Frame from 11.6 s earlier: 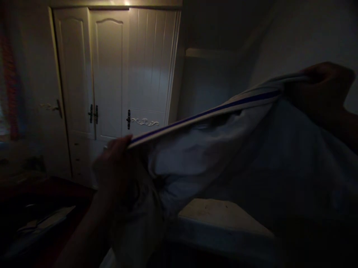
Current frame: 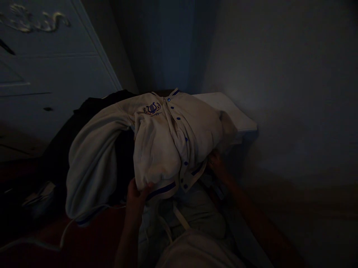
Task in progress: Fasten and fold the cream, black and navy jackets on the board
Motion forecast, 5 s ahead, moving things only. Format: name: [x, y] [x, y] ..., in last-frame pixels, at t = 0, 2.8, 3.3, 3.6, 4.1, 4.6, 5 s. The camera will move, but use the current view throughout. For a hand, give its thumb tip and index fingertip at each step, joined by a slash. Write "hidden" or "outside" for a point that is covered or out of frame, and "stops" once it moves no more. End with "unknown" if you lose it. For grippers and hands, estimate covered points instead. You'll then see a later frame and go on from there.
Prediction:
left hand: [150, 182]/[140, 175] [185, 124]/[178, 116] stops

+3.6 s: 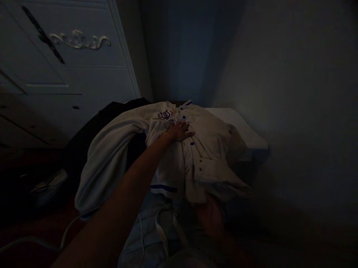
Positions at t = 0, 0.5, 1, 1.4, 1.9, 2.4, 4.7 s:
left hand: [193, 133]/[189, 125] [193, 134]/[188, 125] [193, 133]/[188, 125] [193, 133]/[188, 124] [192, 133]/[188, 125] [191, 133]/[188, 125] [169, 115]/[169, 116]

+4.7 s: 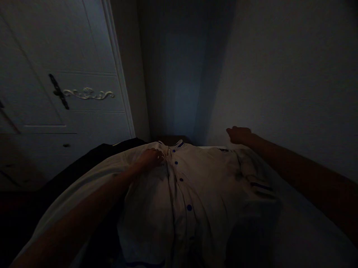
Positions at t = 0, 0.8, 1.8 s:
cream varsity jacket with blue trim: [176, 197] [169, 189] [167, 193]
left hand: [161, 158]/[161, 158] [136, 139]/[135, 138] [165, 156]/[163, 152]
right hand: [231, 141]/[228, 136] [178, 152]/[175, 147] [174, 156]/[172, 150]

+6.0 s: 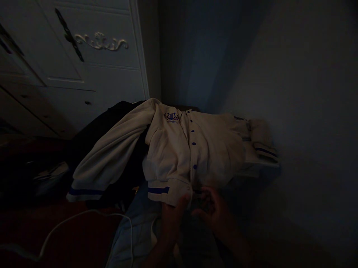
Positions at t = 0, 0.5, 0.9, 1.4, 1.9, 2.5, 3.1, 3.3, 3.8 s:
right hand: [193, 211]/[200, 189] [186, 191]/[186, 189] [202, 193]/[200, 196] [201, 202]/[202, 198] [196, 210]/[197, 193] [200, 196]/[194, 193] [203, 197]/[195, 194] [205, 199]/[196, 196] [204, 201]/[196, 200]

